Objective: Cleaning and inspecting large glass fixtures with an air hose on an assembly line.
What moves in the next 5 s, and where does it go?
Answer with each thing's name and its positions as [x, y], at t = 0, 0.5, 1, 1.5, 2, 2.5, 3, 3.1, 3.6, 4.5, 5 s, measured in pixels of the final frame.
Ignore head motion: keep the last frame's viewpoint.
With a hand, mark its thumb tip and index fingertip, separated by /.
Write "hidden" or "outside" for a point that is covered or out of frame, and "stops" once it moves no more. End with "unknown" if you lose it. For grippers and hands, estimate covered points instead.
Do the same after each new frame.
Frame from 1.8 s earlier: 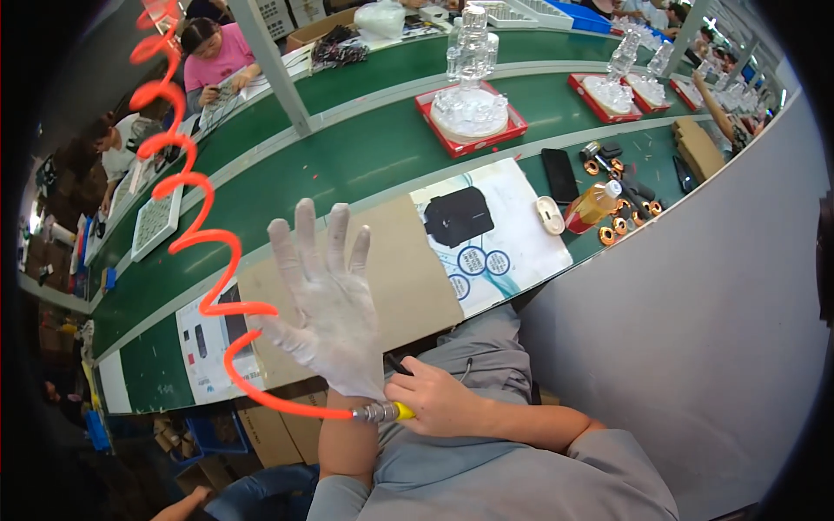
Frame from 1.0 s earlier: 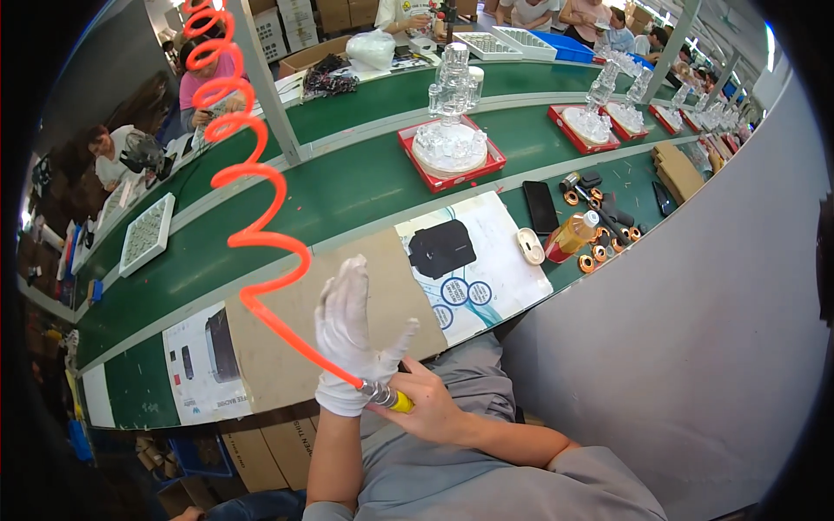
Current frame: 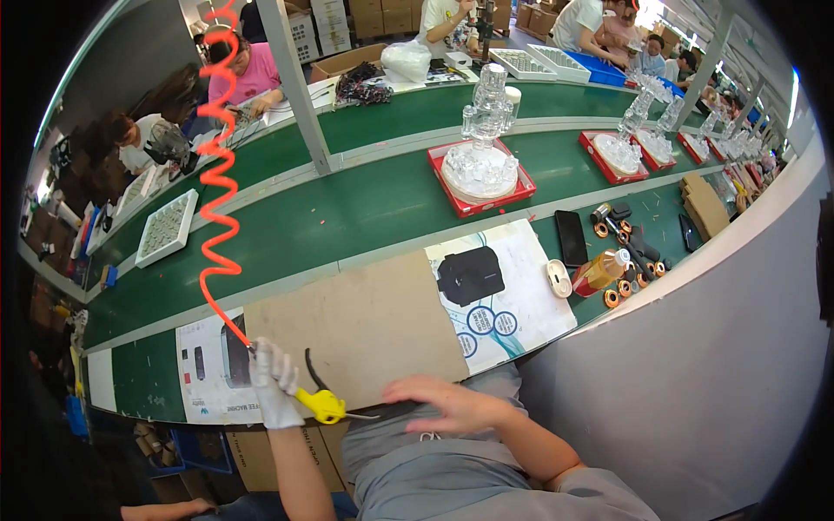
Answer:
yellow air gun with orange coiled hose: [322, 405] [308, 396] stops
large glass fixture on red tray: [483, 143] [474, 141] [473, 143] [405, 210] [366, 339] [375, 329] stops
left hand: [262, 344]/[270, 350] [284, 347]/[274, 342] [288, 346]/[280, 341] [284, 344]/[278, 342] stops
right hand: [412, 427]/[389, 391] [482, 131]/[502, 113] [476, 99]/[495, 88] [401, 143]/[422, 108] [352, 332]/[371, 266] [465, 391]/[461, 379] [465, 388]/[462, 383] [466, 386]/[463, 380] [470, 380]/[467, 374] stops

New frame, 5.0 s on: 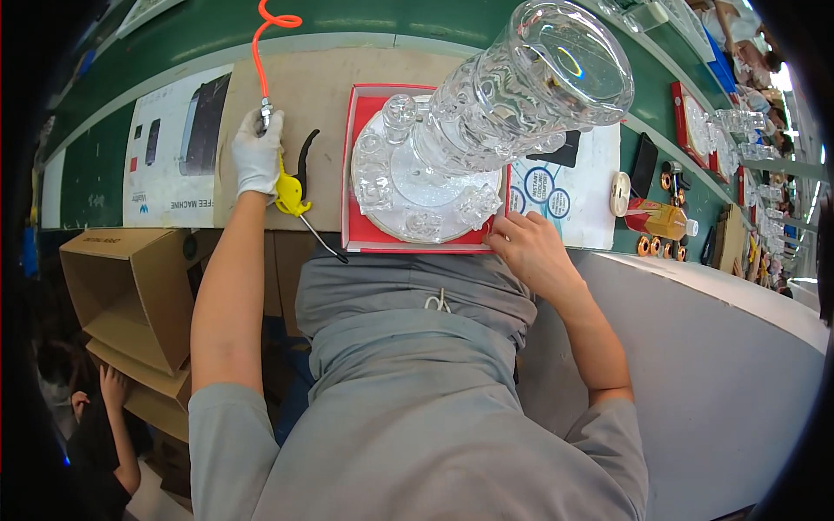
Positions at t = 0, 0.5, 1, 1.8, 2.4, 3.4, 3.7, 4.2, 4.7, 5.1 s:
right hand: [503, 248]/[498, 243] [499, 246]/[499, 242] [499, 244]/[505, 241] [556, 279]/[556, 287] [509, 242]/[511, 225] [488, 244]/[492, 238] [490, 238]/[496, 232] [509, 225]/[516, 228] [547, 248]/[549, 235] [497, 254]/[498, 239]

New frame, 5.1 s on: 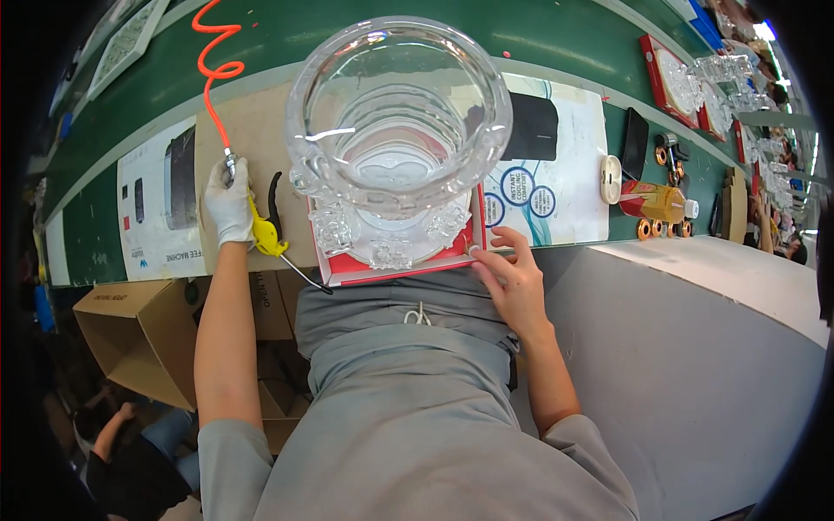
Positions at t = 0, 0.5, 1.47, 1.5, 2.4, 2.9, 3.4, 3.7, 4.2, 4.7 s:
right hand: [480, 266]/[478, 251] [472, 277]/[474, 256] [475, 262]/[480, 244] [477, 260]/[481, 243] [485, 244]/[487, 242] [483, 247]/[487, 240] [498, 239]/[503, 233] [516, 230]/[523, 230] [485, 248]/[492, 236] [481, 247]/[483, 240]

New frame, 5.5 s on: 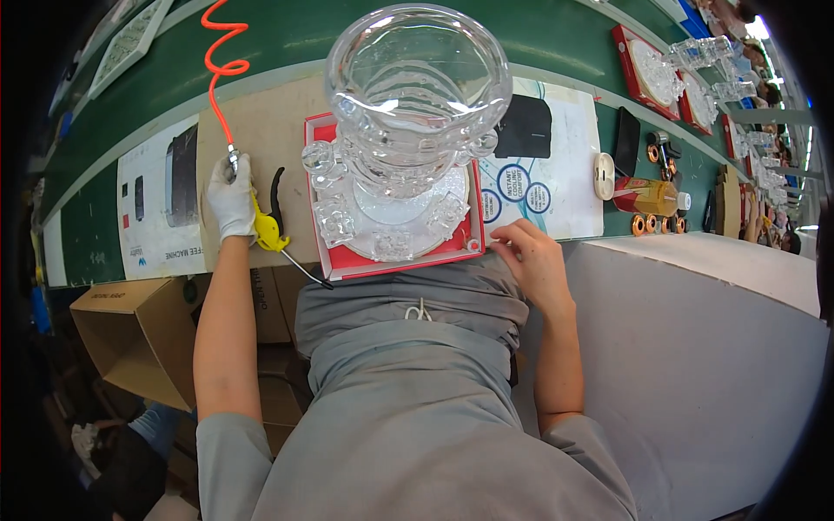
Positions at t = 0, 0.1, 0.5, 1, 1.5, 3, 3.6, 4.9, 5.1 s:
yellow air gun with orange coiled hose: [266, 229] [267, 229] [267, 229] [267, 229] [266, 229] [265, 237] [452, 399] [471, 184] [477, 185]
large glass fixture on red tray: [399, 156] [399, 156] [399, 156] [399, 156] [399, 156] [399, 156] [399, 156] [414, 156] [424, 145]
right hand: [498, 242]/[499, 236] [489, 246]/[489, 239] [482, 248]/[485, 243] [506, 238]/[512, 234] [549, 250]/[553, 250] [516, 266]/[516, 245] [409, 433]/[398, 282] [417, 162]/[403, 134] [421, 168]/[409, 135]

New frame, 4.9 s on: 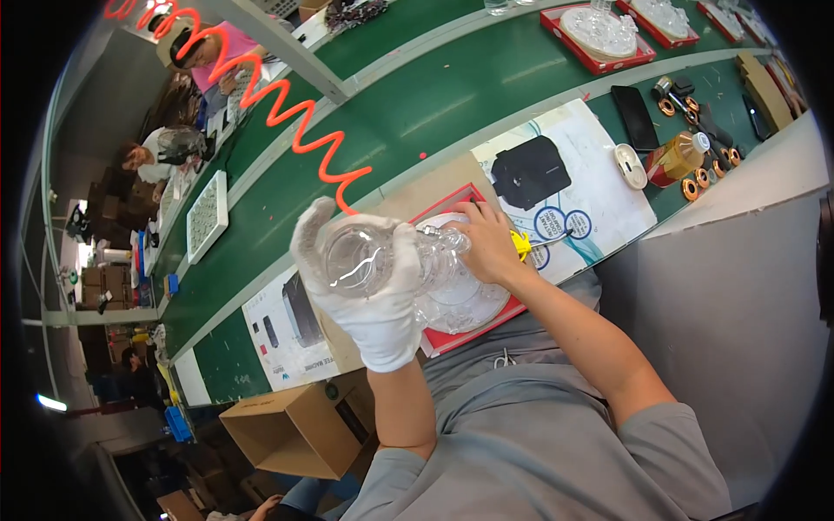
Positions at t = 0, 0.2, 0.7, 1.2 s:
yellow air gun with orange coiled hose: [516, 242] [520, 242] [519, 239] [500, 191]
left hand: [408, 231]/[319, 201] [411, 228]/[316, 194] [397, 227]/[348, 184] [433, 279]/[450, 266]
right hand: [466, 245]/[446, 230] [471, 249]/[450, 229] [470, 243]/[449, 223] [496, 194]/[494, 159]

